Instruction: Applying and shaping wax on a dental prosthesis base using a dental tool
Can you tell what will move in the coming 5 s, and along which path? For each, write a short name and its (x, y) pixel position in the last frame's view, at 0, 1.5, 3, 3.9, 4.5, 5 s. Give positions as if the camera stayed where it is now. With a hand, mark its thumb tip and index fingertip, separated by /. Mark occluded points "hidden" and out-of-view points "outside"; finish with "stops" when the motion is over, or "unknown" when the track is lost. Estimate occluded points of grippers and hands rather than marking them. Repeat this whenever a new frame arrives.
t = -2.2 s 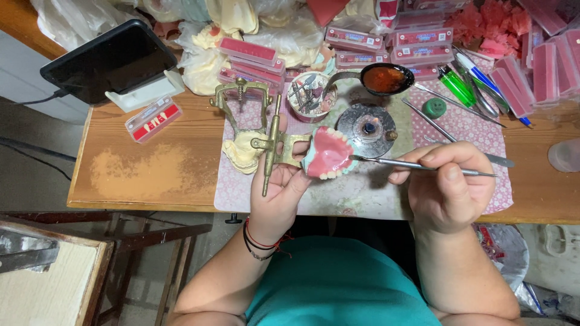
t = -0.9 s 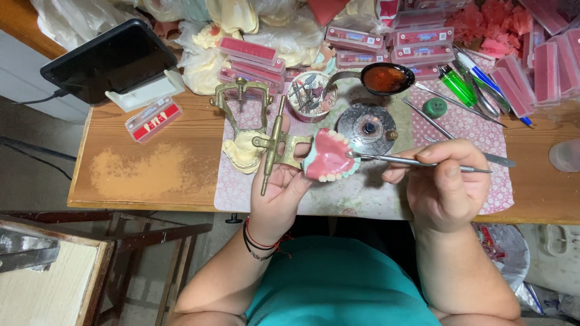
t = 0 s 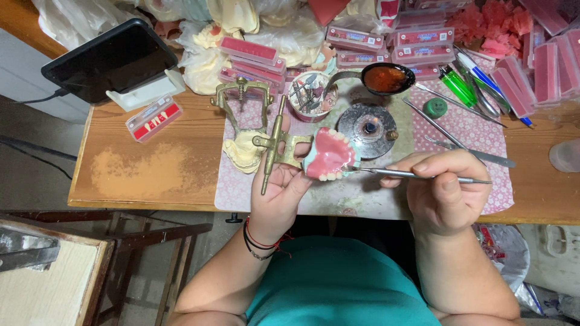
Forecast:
metal dental wax spatula: (419, 175) (437, 134) (437, 135) (437, 135) (444, 147) (408, 168)
left hand: (309, 178)/(288, 142) (308, 170)/(284, 123) (301, 172)/(286, 138) (302, 168)/(289, 130) (305, 169)/(283, 123) (309, 172)/(290, 123)
right hand: (443, 181)/(421, 171) (457, 124)/(434, 128) (457, 125)/(434, 127) (457, 126)/(435, 127) (473, 138)/(453, 143) (429, 165)/(410, 163)

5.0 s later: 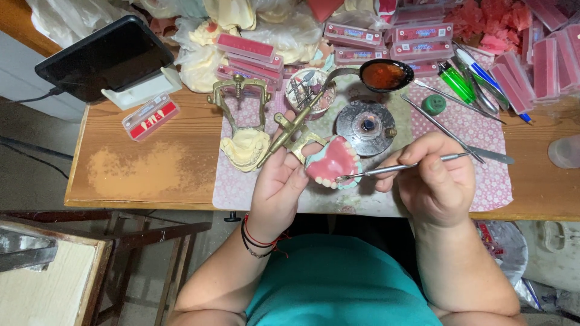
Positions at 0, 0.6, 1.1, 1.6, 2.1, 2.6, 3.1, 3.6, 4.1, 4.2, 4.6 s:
right hand: (427, 163)/(408, 160) (419, 163)/(402, 160) (425, 159)/(407, 159) (430, 157)/(410, 159) (434, 155)/(415, 157) (433, 156)/(413, 157) (420, 158)/(401, 157) (428, 155)/(409, 157) (436, 149)/(416, 153) stops

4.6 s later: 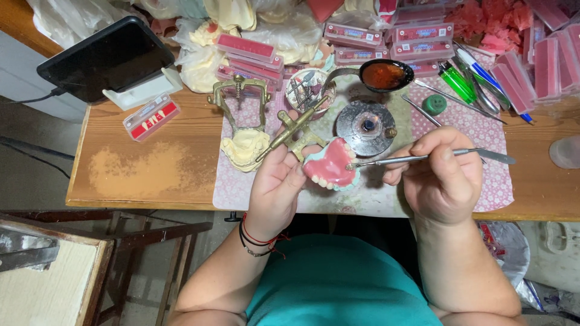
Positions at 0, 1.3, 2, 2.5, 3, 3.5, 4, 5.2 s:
metal dental wax spatula: (415, 158) (412, 161) (412, 191) (410, 198) (407, 202) (404, 191) (410, 184) (442, 120)
left hand: (304, 166)/(292, 118) (307, 167)/(292, 120) (304, 167)/(287, 122) (304, 169)/(282, 122) (303, 166)/(285, 119) (306, 167)/(284, 121) (306, 166)/(290, 118) (306, 170)/(275, 124)
right hand: (438, 152)/(419, 152) (432, 156)/(414, 156) (435, 204)/(404, 191) (425, 217)/(399, 197) (420, 222)/(398, 201) (419, 202)/(394, 189) (427, 192)/(404, 181) (447, 120)/(439, 111)

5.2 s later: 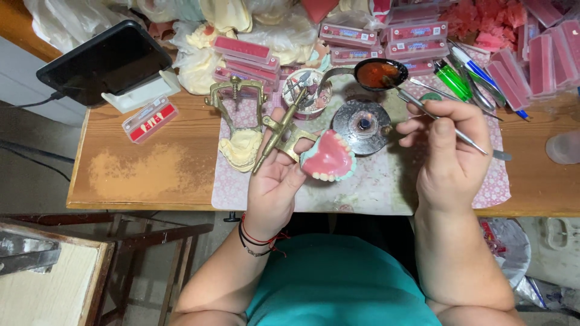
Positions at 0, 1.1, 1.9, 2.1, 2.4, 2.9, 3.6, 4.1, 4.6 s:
pink wax denture model on brass articulator arm: (322, 153) (323, 162) (314, 167) (311, 170) (309, 174) (318, 172) (338, 164) (329, 166) (314, 161)
metal dental wax spatula: (436, 118) (430, 152) (425, 157) (430, 152) (431, 157) (401, 170) (400, 154) (392, 165) (453, 100)
left hand: (303, 170)/(272, 125) (313, 175)/(286, 117) (305, 174)/(297, 159) (299, 179)/(286, 133) (297, 180)/(289, 135) (301, 173)/(290, 134) (335, 201)/(329, 143) (340, 199)/(336, 149) (328, 197)/(324, 150)
right hand: (441, 118)/(433, 109) (439, 172)/(428, 147) (419, 165)/(422, 151) (422, 152)/(420, 140) (433, 158)/(422, 147) (384, 198)/(383, 174) (348, 184)/(381, 172) (339, 190)/(373, 179) (449, 92)/(439, 86)

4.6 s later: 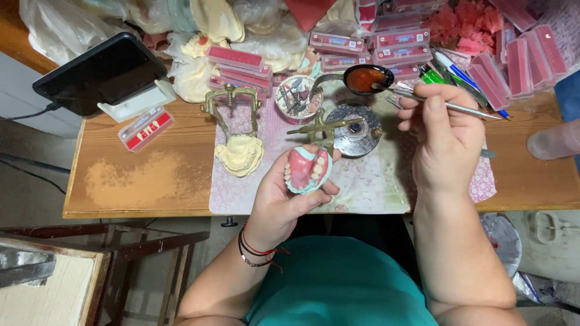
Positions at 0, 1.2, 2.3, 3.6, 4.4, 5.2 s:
pink wax denture model on brass articulator arm: (308, 164) (307, 170) (307, 170) (313, 172) stops
metal dental wax spatula: (437, 102) (404, 163) (403, 167) (407, 150) (404, 148) (403, 145)
left hand: (323, 198)/(317, 153) (326, 205)/(318, 162) (325, 204)/(317, 161) (327, 207)/(323, 161) stops
right hand: (433, 95)/(423, 90) (406, 166)/(391, 159) (406, 169)/(390, 162) (404, 148)/(386, 148) (394, 147)/(381, 150) (405, 138)/(387, 142)

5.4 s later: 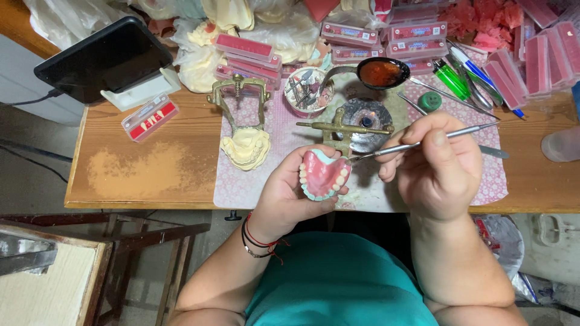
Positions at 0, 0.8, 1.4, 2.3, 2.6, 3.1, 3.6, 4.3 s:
pink wax denture model on brass articulator arm: (324, 169) (312, 164) (310, 163) (308, 163) stops
metal dental wax spatula: (422, 142) (433, 125) (434, 126) (430, 126) (449, 133) (391, 183) (399, 191) (387, 168)
left hand: (337, 206)/(333, 157) (322, 200)/(324, 158) (315, 200)/(324, 154) (315, 198)/(324, 154) (318, 197)/(321, 158) (318, 198)/(320, 161) (317, 198)/(320, 158) (317, 202)/(321, 146)
right hand: (432, 133)/(413, 138) (441, 115)/(420, 118) (442, 115)/(421, 119) (439, 114)/(420, 119) (450, 123)/(432, 122) (400, 190)/(384, 180) (405, 198)/(387, 187) (405, 168)/(380, 166)

